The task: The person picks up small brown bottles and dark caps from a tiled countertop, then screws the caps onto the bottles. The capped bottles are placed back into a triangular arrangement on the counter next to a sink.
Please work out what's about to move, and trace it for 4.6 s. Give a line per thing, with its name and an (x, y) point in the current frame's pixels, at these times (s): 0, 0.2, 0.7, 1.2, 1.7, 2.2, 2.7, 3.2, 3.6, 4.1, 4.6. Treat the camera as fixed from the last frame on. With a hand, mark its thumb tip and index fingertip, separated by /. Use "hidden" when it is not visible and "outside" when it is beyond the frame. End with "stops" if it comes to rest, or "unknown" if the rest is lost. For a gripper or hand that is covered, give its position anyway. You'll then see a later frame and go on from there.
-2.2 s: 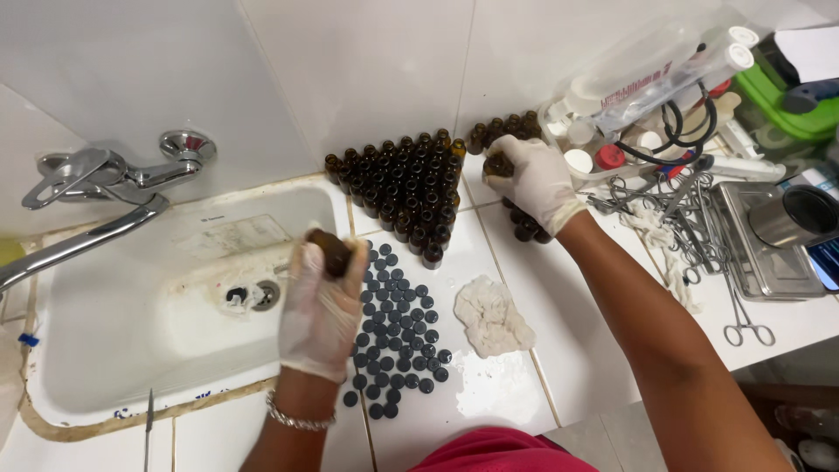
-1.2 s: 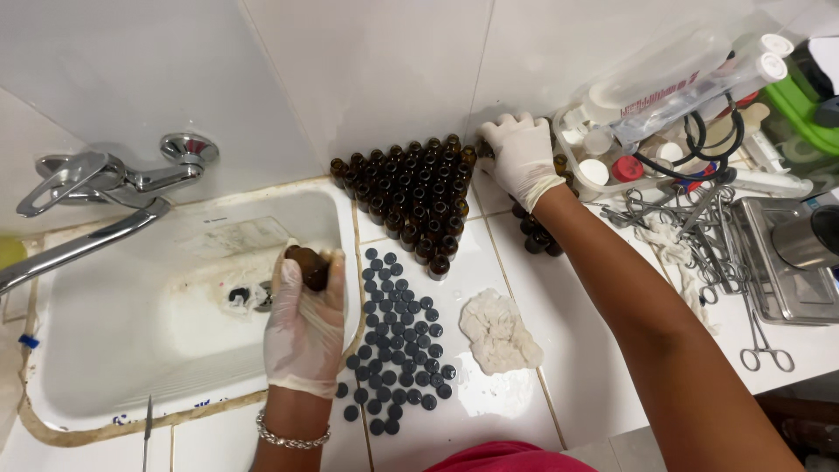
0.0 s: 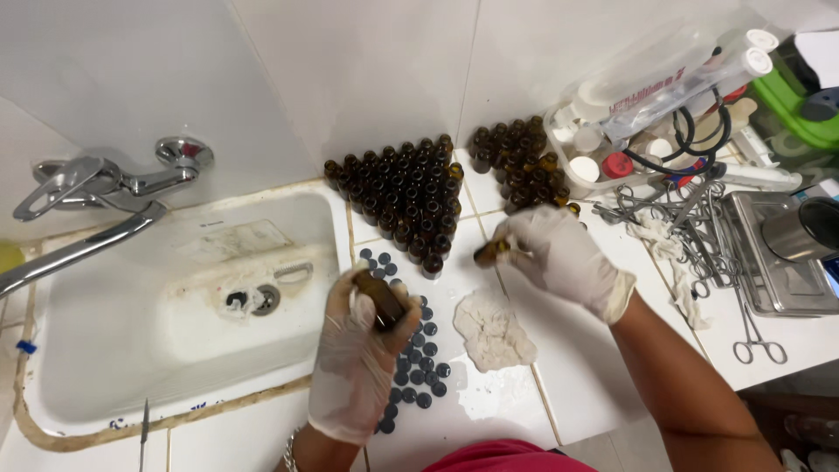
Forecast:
small brown glass bottle: (379, 299) (379, 283) (383, 262) (410, 261) hidden hidden hidden hidden (455, 228) (493, 189) hidden
small brown glass bottle: (494, 250) (487, 307) (475, 298) (440, 275) (445, 273) (449, 273) (454, 274) (466, 278) (479, 256) (593, 212) (592, 212)
left hand: (356, 283)/(352, 259) (359, 278)/(356, 251) (381, 258)/(368, 232) (417, 269)/(413, 236) (420, 256)/(431, 244) (435, 256)/(438, 247) (445, 258)/(447, 249) (465, 277)/(467, 261) (455, 236)/(463, 212) (510, 192)/(496, 176) (490, 169)/(478, 156)
right hand: (504, 242)/(496, 238) (496, 311)/(486, 294) (461, 304)/(462, 267) (424, 295)/(432, 248) (434, 292)/(439, 248) (434, 290)/(440, 247) (437, 286)/(444, 243) (437, 278)/(449, 247) (465, 268)/(478, 226) (571, 217)/(600, 196) (570, 220)/(600, 196)

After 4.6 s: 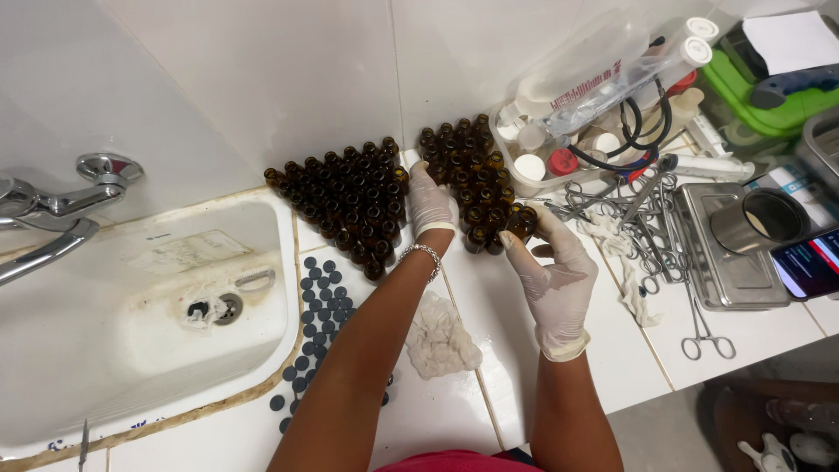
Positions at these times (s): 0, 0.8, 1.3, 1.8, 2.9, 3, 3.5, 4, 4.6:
crumpled white cloth: (440, 337) (440, 337) (440, 337) (454, 341) (425, 121) (429, 116) hidden hidden hidden
small brown glass bottle: (520, 223) (527, 220) (535, 219) (515, 230) (514, 273) (556, 251) (511, 270) (517, 258) (500, 269)
left hand: (441, 176)/(427, 163) (441, 188)/(431, 181) (456, 261)/(452, 240) (433, 352)/(437, 330) (405, 143)/(420, 144) (403, 148)/(416, 142) (405, 153)/(413, 156) (403, 154)/(411, 160) (402, 143)/(413, 149)
right hand: (498, 233)/(529, 206) (511, 226)/(545, 207) (524, 222)/(560, 201) (519, 229)/(555, 209) (533, 272)/(553, 249) (551, 266)/(572, 243) (508, 284)/(532, 260) (509, 272)/(529, 255) (507, 270)/(526, 252)

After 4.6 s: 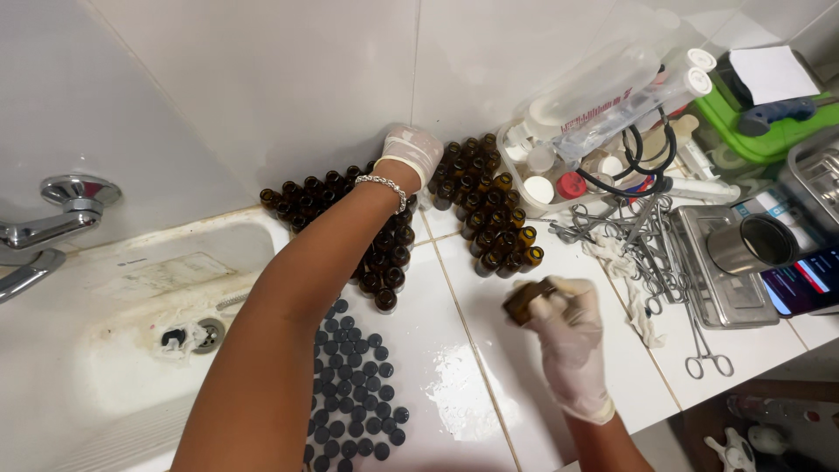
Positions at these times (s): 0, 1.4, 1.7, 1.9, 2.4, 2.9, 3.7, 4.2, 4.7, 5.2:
small brown glass bottle: (530, 302) (530, 336) (552, 318) (540, 349) (543, 367) (526, 391) (282, 369) (283, 361) (272, 370) (246, 394)
small brown glass bottle: hidden hidden hidden hidden (421, 359) (391, 375) (272, 385) (269, 391) (270, 388) (264, 400)
left hand: (408, 162)/(418, 167) (392, 194)/(403, 191) (395, 193)/(410, 192) (428, 250)/(408, 232) (423, 378)/(422, 338) (405, 387)/(405, 350) (288, 402)/(276, 353) (287, 403)/(271, 352) (287, 402)/(272, 353) (285, 407)/(269, 359)
right hand: (539, 304)/(556, 284) (543, 339)/(565, 318) (562, 329)/(585, 308) (564, 347)/(584, 329) (549, 370)/(580, 344) (529, 394)/(560, 364) (286, 376)/(258, 361) (285, 370)/(251, 373) (272, 379)/(241, 382) (250, 406)/(225, 401)

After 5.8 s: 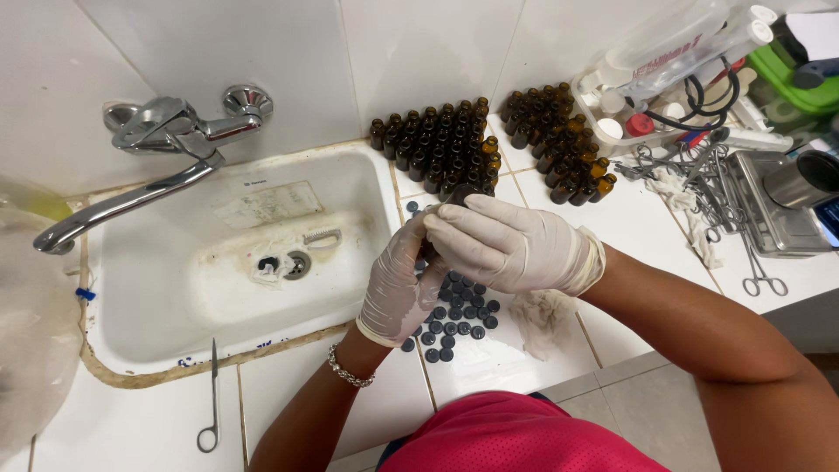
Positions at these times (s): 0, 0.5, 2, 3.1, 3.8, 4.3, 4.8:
small brown glass bottle: (456, 201) (546, 203) (574, 236) (536, 138) hidden hidden hidden
small brown glass bottle: (429, 248) (392, 218) (474, 159) (411, 184) (367, 191) (347, 211) (328, 211)
small brown glass bottle: hidden hidden hidden hidden (503, 145) (497, 173) (387, 226)
left hand: (449, 252)/(436, 209) (392, 223)/(382, 198) (473, 160)/(465, 142) (398, 177)/(396, 163) (370, 202)/(363, 179) (343, 214)/(332, 193) (347, 221)/(317, 183)
right hand: (442, 236)/(432, 233) (525, 217)/(547, 187) (555, 248)/(582, 220) (525, 158)/(547, 130) (513, 152)/(513, 137) (505, 159)/(503, 154) (377, 249)/(376, 213)

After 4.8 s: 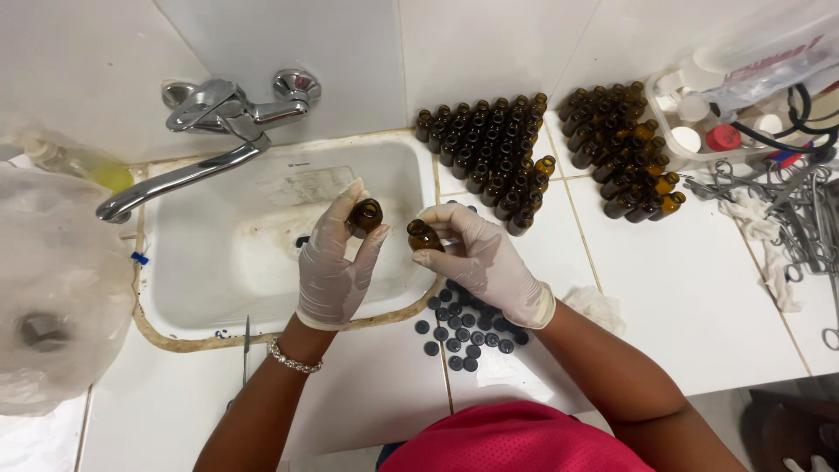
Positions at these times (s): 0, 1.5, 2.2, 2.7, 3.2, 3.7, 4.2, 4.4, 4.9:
crumpled white cloth: (593, 312) (593, 312) (593, 312) (593, 312) (593, 312) (593, 312) (593, 312) (604, 336) (580, 80)
small brown glass bottle: (364, 216) (412, 209) (471, 214) (506, 217) (592, 183) hidden hidden hidden hidden
small brown glass bottle: (423, 237) (433, 233) (451, 242) (635, 226) (763, 284) (763, 289) (753, 282) (680, 294) (769, 289)
left hand: (384, 228)/(356, 187) (413, 208)/(430, 204) (440, 238)/(452, 222) (527, 241)/(519, 201) (596, 197)/(593, 172) (583, 188)/(582, 172) (615, 288)/(612, 266) (559, 353)/(582, 321) (562, 130)/(568, 123)
right hand: (411, 261)/(414, 222) (414, 247)/(423, 211) (427, 253)/(440, 203) (646, 224)/(658, 215) (760, 287)/(790, 281) (751, 303)/(791, 288) (747, 299)/(782, 285) (701, 302)/(737, 287) (787, 300)/outside

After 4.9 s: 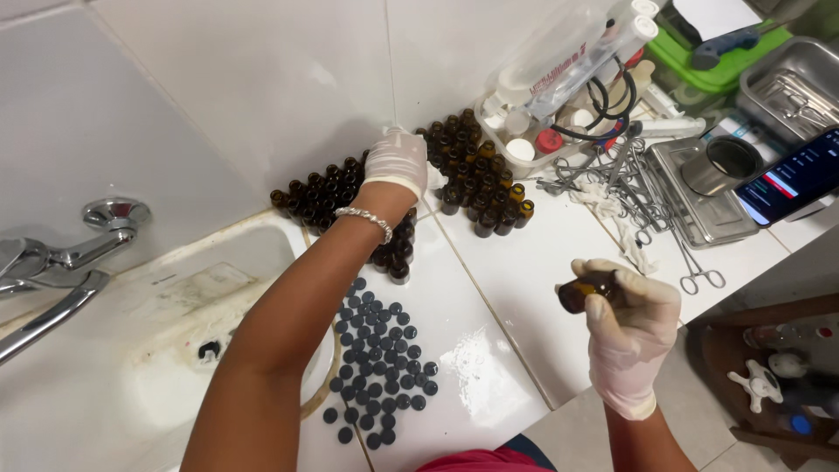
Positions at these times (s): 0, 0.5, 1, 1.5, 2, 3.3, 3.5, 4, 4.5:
crumpled white cloth: (393, 132) (406, 159) (416, 180) (425, 199) (473, 347) (458, 359) stops
small brown glass bottle: (586, 291) (580, 295) (552, 285) (569, 285) (569, 287) (521, 291) (521, 291) (375, 277) (318, 276)
small brown glass bottle: hidden hidden hidden hidden hidden (456, 253) (454, 254) (335, 302) (306, 307)
left hand: (405, 173)/(411, 165) (414, 190)/(418, 177) (406, 180)/(411, 172) (417, 191)/(411, 171) (469, 363)/(447, 325) (454, 261)/(454, 238) (456, 266)/(449, 246) (346, 311)/(332, 269) (317, 319)/(296, 279)
right hand: (602, 297)/(635, 277) (596, 304)/(631, 279) (558, 298)/(587, 277) (563, 301)/(591, 283) (567, 299)/(596, 285) (511, 290)/(535, 276) (512, 290)/(536, 275) (359, 296)/(366, 259) (311, 295)/(287, 283)

